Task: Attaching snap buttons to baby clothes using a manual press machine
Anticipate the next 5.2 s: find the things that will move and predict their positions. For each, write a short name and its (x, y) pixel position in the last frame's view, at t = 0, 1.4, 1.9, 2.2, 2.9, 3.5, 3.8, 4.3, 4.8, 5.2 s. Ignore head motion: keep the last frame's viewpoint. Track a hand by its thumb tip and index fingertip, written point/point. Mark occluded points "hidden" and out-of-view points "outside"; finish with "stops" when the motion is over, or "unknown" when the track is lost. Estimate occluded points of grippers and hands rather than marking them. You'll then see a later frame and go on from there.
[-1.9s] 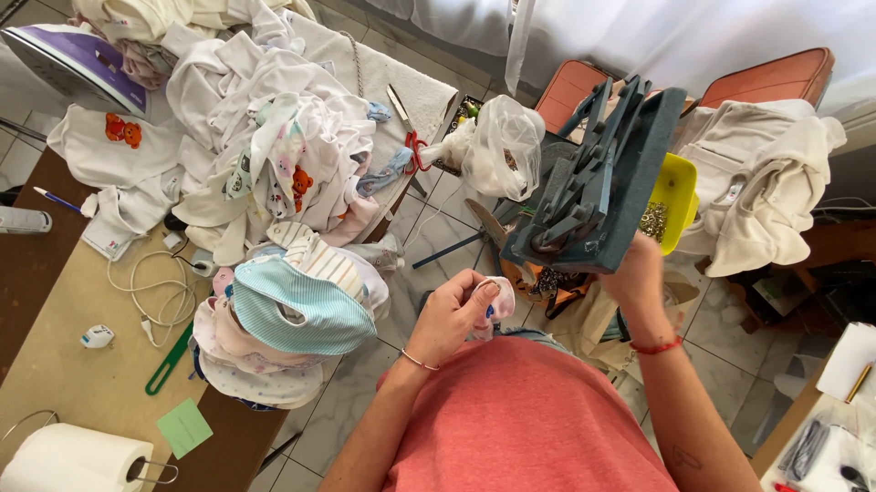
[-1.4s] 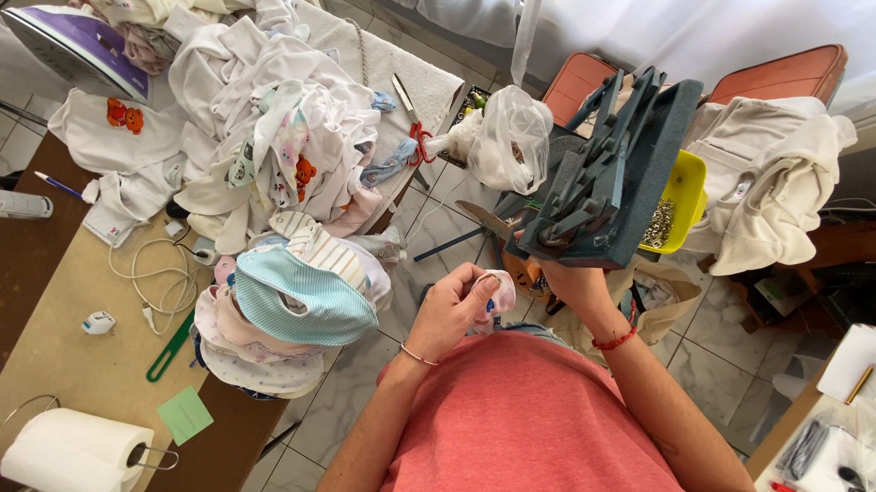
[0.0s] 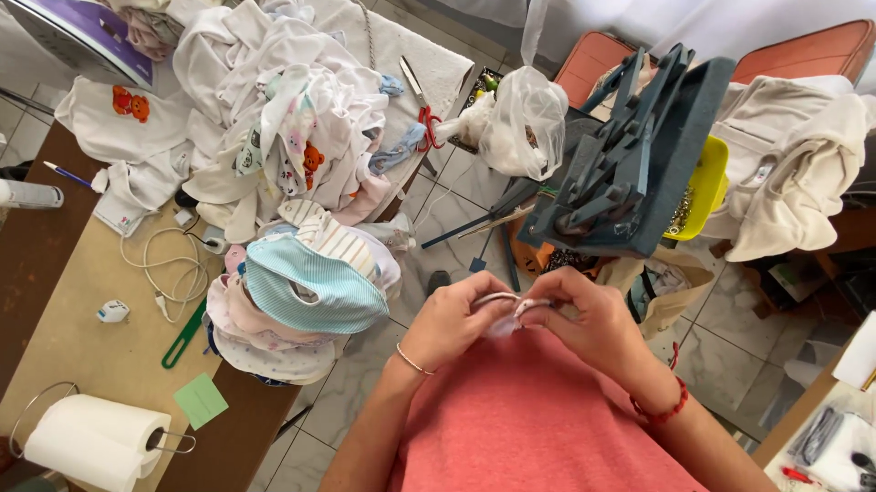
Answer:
white bib with heart print: (504, 316) (527, 261) (528, 258) (532, 248) (533, 244) (425, 270) (322, 250) (324, 257) stops
mint bib with animal print: (246, 153) (246, 153) (246, 153) (246, 153) (246, 153) (246, 153) (246, 153) (224, 93) (434, 297) (480, 295)
left hand: (512, 304)/(512, 296) (533, 244)/(528, 245) (523, 229)/(518, 233) (522, 231)/(514, 232) (520, 234)/(516, 230) (409, 291)/(399, 262) (271, 207)/(255, 193) (222, 100)/(226, 94) (376, 300)/(384, 290) (461, 289)/(447, 273)
right hand: (526, 318)/(529, 289) (559, 247)/(559, 242) (572, 241)/(567, 221) (575, 241)/(569, 220) (561, 244)/(559, 234) (416, 289)/(404, 288) (470, 296)/(456, 289) (514, 306)/(497, 303) (460, 288)/(421, 253) (557, 321)/(547, 303)

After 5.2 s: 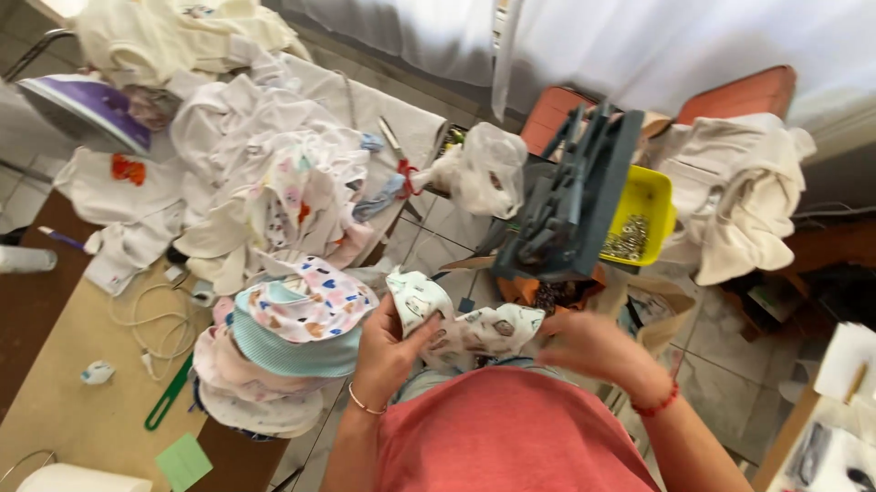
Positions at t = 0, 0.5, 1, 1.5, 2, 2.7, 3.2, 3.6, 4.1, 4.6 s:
mint bib with animal print: (458, 325) (480, 330) (483, 324) (484, 322) (484, 315) (482, 310) (497, 302) (502, 285) (492, 269) (501, 268)
left hand: (440, 319)/(426, 305) (476, 358)/(478, 339) (478, 342)/(482, 306) (477, 323)/(477, 316) (482, 314)/(481, 308) (481, 308)/(481, 300) (495, 292)/(495, 292) (497, 266)/(498, 271) (494, 261)/(492, 264) (490, 260)/(491, 264)
right hand: (534, 346)/(524, 329) (578, 233)/(580, 221) (523, 273)/(525, 267) (617, 221)/(611, 220) (611, 227)/(613, 222) (526, 262)/(509, 250) (513, 285)/(509, 280) (529, 277)/(523, 271) (534, 299)/(527, 291) (545, 292)/(531, 281)

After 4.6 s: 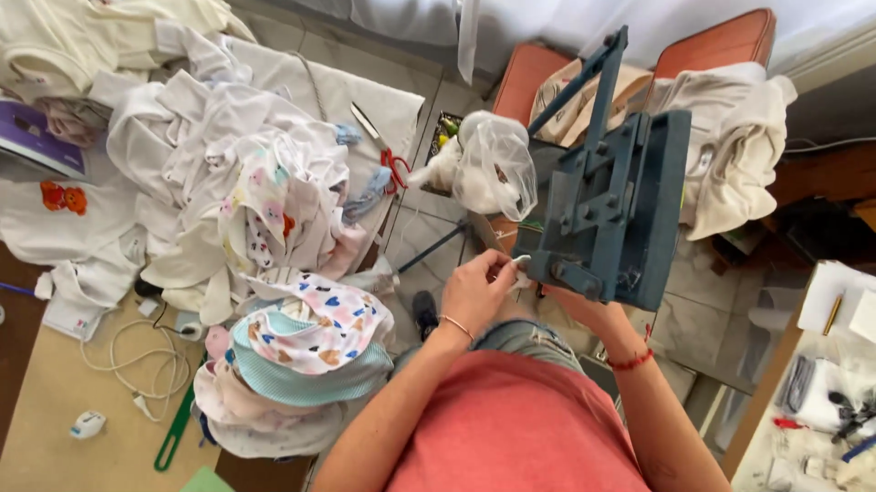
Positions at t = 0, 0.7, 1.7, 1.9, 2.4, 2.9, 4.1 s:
mint bib with animal print: (520, 269) (510, 301) (502, 322) (496, 328) stops
left hand: (514, 268)/(512, 269) (518, 301)/(512, 300) (494, 308)/(497, 310) (490, 308)/(494, 309) (471, 308)/(481, 312) (472, 308)/(477, 314) (479, 304)/(485, 311)
right hand: (562, 284)/(547, 274) (585, 258)/(592, 258) (607, 170)/(609, 164) (608, 168)/(611, 162) (608, 164)/(611, 157) (617, 174)/(624, 184) (556, 279)/(546, 265)

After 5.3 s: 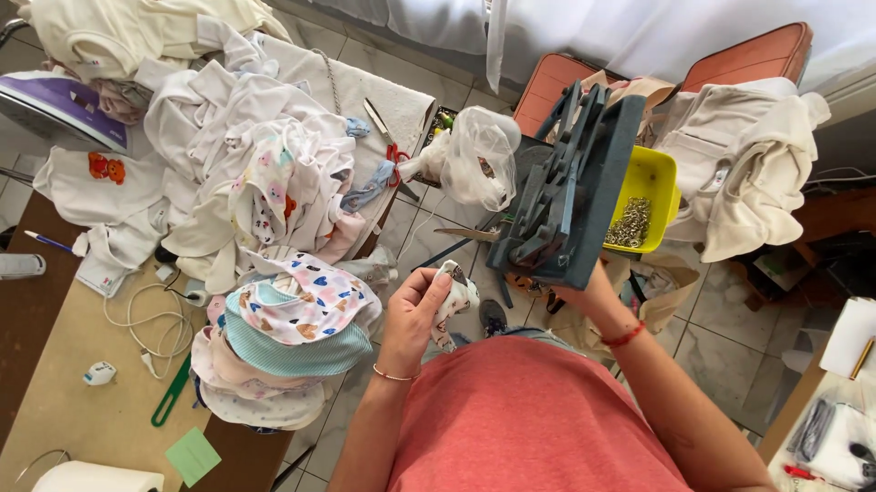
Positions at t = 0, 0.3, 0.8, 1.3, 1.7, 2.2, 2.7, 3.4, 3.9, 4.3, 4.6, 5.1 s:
mint bib with animal print: (454, 301) (452, 308) (449, 315) (441, 364) (441, 353) (440, 328) (490, 304) (494, 270) (493, 269) (494, 270) (485, 282) (260, 318)
left hand: (447, 278)/(455, 281) (445, 283)/(454, 287) (446, 296)/(454, 303) (444, 387)/(445, 396) (414, 336)/(416, 337) (454, 327)/(452, 330) (492, 296)/(488, 295) (494, 260)/(492, 262) (495, 258)/(488, 261) (492, 263)/(486, 265) (483, 272)/(483, 268) (219, 296)/(240, 258)
right hand: (564, 243)/(570, 245) (550, 263)/(552, 270) (533, 284)/(527, 299) (459, 334)/(449, 328) (454, 331)/(444, 332) (460, 321)/(453, 314) (512, 287)/(515, 278) (525, 257)/(530, 250) (527, 254)/(533, 248) (522, 264)/(532, 259) (509, 268)/(518, 262) (524, 313)/(513, 309)

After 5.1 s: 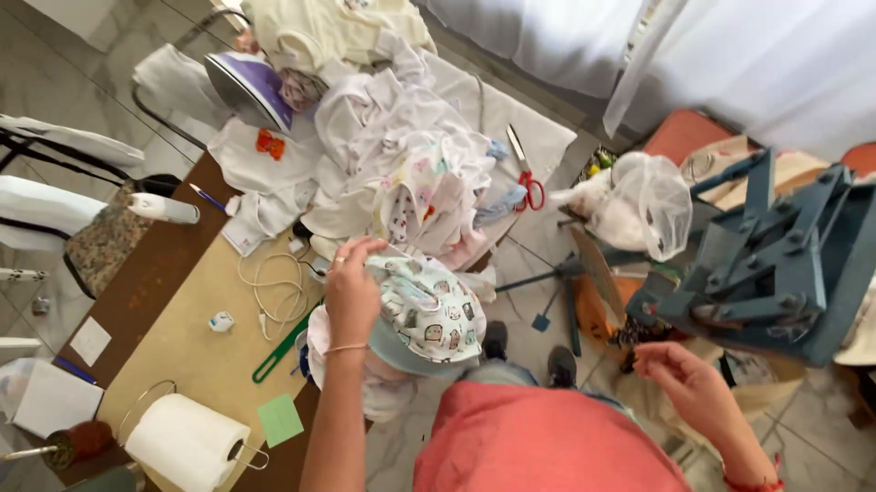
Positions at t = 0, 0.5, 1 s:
mint bib with animal print: (427, 307) (463, 301) (463, 301)
pastel pink and yellow print bib: (408, 182) (388, 152) (535, 321)
left hand: (368, 279)/(391, 248) (371, 166)/(366, 162) (549, 347)/(552, 324)
right hand: (651, 362)/(636, 356) (733, 389)/(721, 380) (735, 283)/(752, 296)

